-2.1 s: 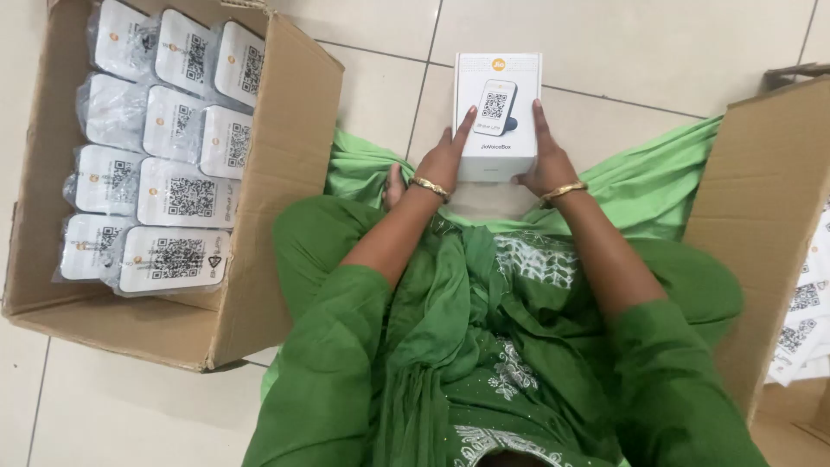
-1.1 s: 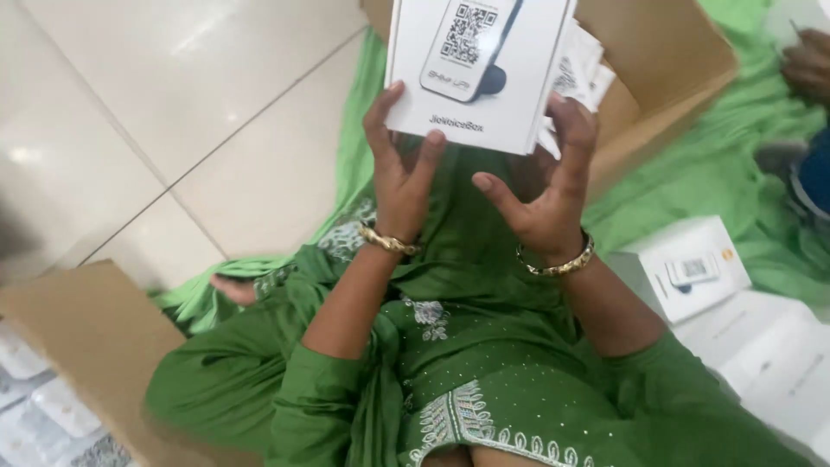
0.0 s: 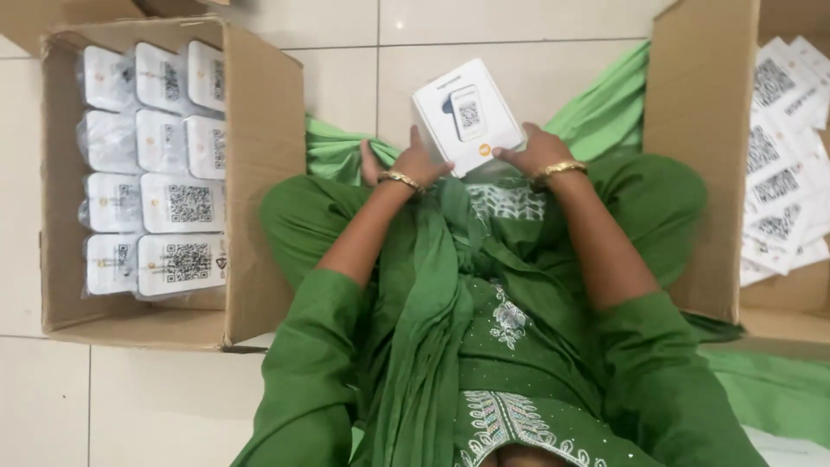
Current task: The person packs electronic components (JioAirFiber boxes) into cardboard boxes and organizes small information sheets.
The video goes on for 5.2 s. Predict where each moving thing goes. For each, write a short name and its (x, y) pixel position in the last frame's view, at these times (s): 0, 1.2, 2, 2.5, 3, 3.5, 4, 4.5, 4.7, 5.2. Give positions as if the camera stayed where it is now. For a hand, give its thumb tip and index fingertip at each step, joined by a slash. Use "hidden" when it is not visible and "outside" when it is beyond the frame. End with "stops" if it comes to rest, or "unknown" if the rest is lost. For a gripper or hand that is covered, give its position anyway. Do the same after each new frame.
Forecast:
white JioVoiceBox product box: (468, 117) (458, 111) (465, 119) (460, 110) (458, 112) (461, 127) (463, 127) (450, 113) stops
white QR code information sheet: hidden hidden hidden hidden (455, 112) (454, 123) (468, 117) (765, 84) (829, 131) (757, 147)
left hand: (445, 164)/(408, 121) (418, 156)/(404, 125) (445, 160)/(417, 162) (426, 134)/(431, 177) (427, 148)/(414, 124) (433, 163)/(413, 125) (453, 156)/(423, 111) (708, 123)/(705, 40) (732, 136)/(747, 57) (433, 124)/(425, 85)
right hand: (498, 146)/(528, 114) (480, 146)/(505, 108) (466, 150)/(490, 122) (471, 190)/(474, 111) (521, 32)/outside (476, 136)/(497, 120) (480, 127)/(502, 86) (785, 112)/outside outside (485, 101)/(489, 80)

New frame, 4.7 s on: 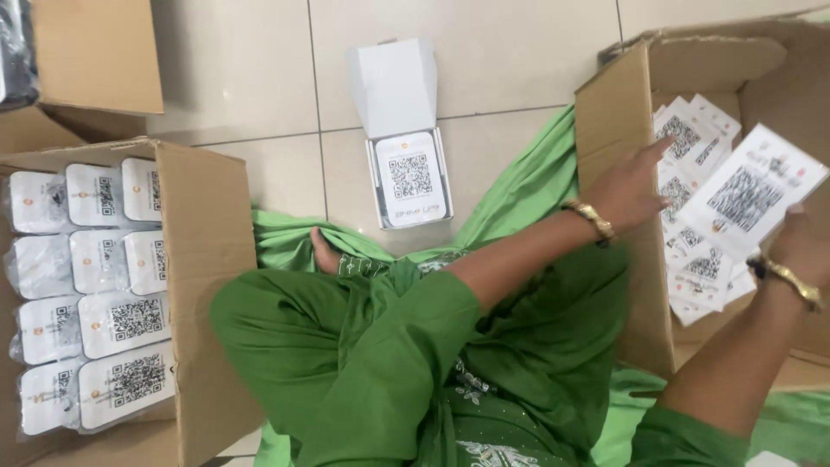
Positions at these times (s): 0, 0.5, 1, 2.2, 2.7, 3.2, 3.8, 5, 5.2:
white JioVoiceBox product box: (409, 179) (409, 179) (408, 172) (401, 154) (365, 162) (365, 162) (365, 162) (395, 186) (391, 181)
white QR code information sheet: (752, 195) (689, 217) (689, 217) hidden hidden hidden hidden hidden hidden
plastic-wrapped QR speaker device: (410, 179) (410, 179) (407, 175) (399, 181) (69, 282) (87, 357) (122, 327) (104, 259) (104, 259)
left hand: (668, 202)/(672, 134) (391, 190)/(381, 155) (389, 208)/(372, 155) (403, 178)/(357, 127) (137, 241)/(94, 218) (161, 322)/(133, 330) (179, 309)/(141, 321) (350, 122)/(360, 122) (365, 158)/(355, 112)
right hand: (787, 202)/(794, 201) (439, 170)/(442, 150) (400, 183)/(420, 124) (410, 144)/(414, 134) (111, 227)/(69, 185) (121, 315)/(83, 306) (151, 250)/(117, 242) (466, 95)/(420, 117) (458, 101)/(425, 106)

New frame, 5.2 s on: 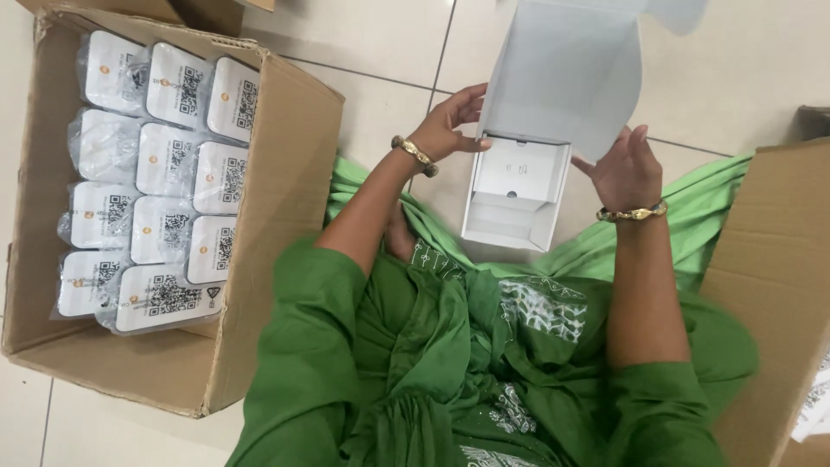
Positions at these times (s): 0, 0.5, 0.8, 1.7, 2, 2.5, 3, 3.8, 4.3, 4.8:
white JioVoiceBox product box: (517, 188) (524, 168) (529, 163) (516, 171) (509, 163) (509, 152) (517, 144) (518, 126) (537, 121) (709, 135)
left hand: (487, 147)/(490, 86) (478, 191)/(487, 104) (487, 185)/(493, 103) (447, 164)/(492, 105) (451, 158)/(484, 108) (458, 203)/(460, 181) (465, 195)/(465, 169) (466, 187)/(461, 130) (469, 175)/(504, 110) (590, 162)/(662, 84)
right hand: (651, 125)/(585, 109) (580, 186)/(598, 109) (576, 189)/(595, 115) (556, 193)/(568, 136) (554, 189)/(543, 146) (524, 221)/(520, 203) (525, 217)/(528, 197) (524, 209)/(565, 148) (538, 187)/(570, 123) (663, 200)/(774, 139)

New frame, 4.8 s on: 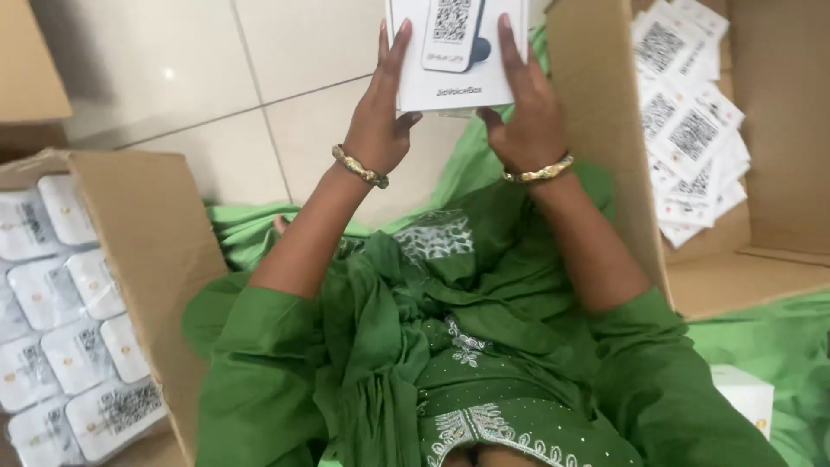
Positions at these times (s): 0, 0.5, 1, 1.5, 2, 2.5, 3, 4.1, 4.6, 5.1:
white JioVoiceBox product box: (456, 47) outside outside hidden hidden hidden hidden hidden hidden hidden
white JioVoiceBox product box: hidden (479, 42) (479, 42) (464, 127) (425, 140) (382, 141) (371, 139) (370, 125) (374, 138) (368, 136)
left hand: (413, 113)/(401, 23) (703, 311)/(825, 282) (652, 366)/(717, 377) (415, 168)/(407, 142) (377, 178)/(343, 149) (379, 176)/(363, 162) (351, 162)/(366, 175) (373, 173)/(338, 143) (388, 180)/(336, 146) (400, 177)/(359, 149)
right hand: (484, 114)/(510, 23) (810, 359)/outside (716, 412)/(799, 439) (485, 141)/(532, 107) (443, 142)/(488, 91) (395, 144)/(423, 108) (403, 135)/(418, 142) (398, 145)/(425, 109) (411, 158)/(429, 135) (428, 158)/(430, 138)

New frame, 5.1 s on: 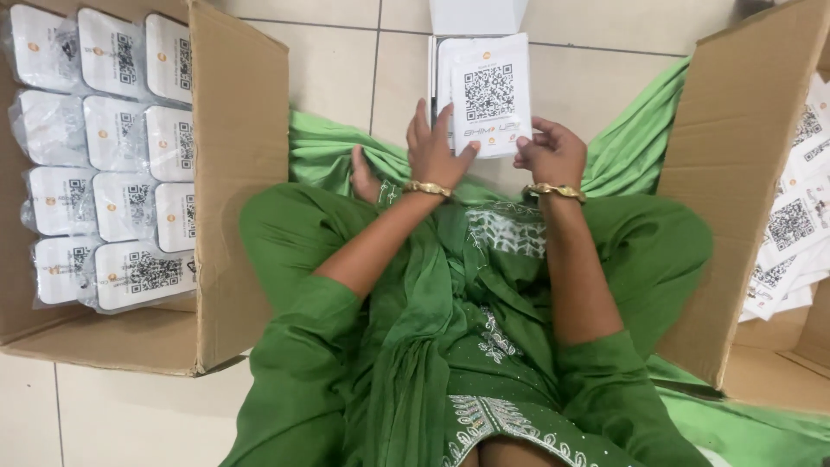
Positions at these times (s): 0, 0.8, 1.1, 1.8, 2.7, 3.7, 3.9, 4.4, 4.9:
white JioVoiceBox product box: (476, 93) (487, 100) (487, 100) (476, 97) hidden (471, 89) (471, 89) (471, 89) (476, 116)
plastic-wrapped QR speaker device: (445, 75) (445, 75) (445, 75) (478, 97) (264, 188) (186, 284) (170, 291) (160, 286) (152, 302)
left hand: (480, 148)/(452, 103) (653, 168)/(668, 131) (478, 136)/(468, 79) (461, 169)/(434, 80) (290, 182)/(217, 113) (193, 277)/(162, 267) (180, 292)/(158, 279) (173, 276)/(81, 252) (433, 15)/(413, 15)
right hand: (521, 140)/(530, 120) (788, 215)/outside (586, 103)/(601, 77) (478, 55)/(514, 45) (280, 121)/(275, 68) (184, 260)/(143, 253) (178, 263)/(138, 256) (255, 157)/(226, 143) (508, 152)/(499, 130)

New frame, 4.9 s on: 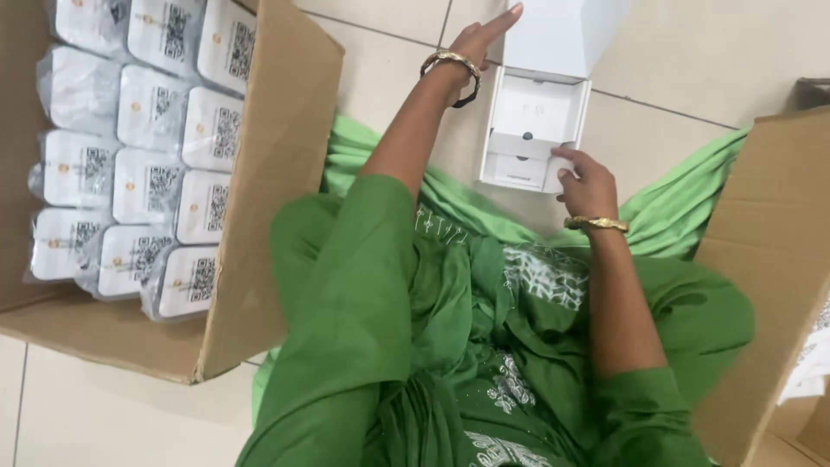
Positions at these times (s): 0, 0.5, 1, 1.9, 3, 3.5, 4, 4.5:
white JioVoiceBox product box: (533, 132) (528, 129) (542, 108) (530, 131) (540, 90) (668, 103) outside outside
left hand: (522, 27)/(488, 25) (514, 69)/outside (492, 129)/(515, 41) (447, 119)/(510, 77) (474, 145)/(509, 62) (568, 142)/(638, 64) outside outside
right hand: (559, 172)/(553, 150) (683, 44)/(667, 44) (578, 128)/(610, 62) (578, 189)/(576, 111) (531, 159)/(590, 80) (631, 179)/(754, 116) outside outside

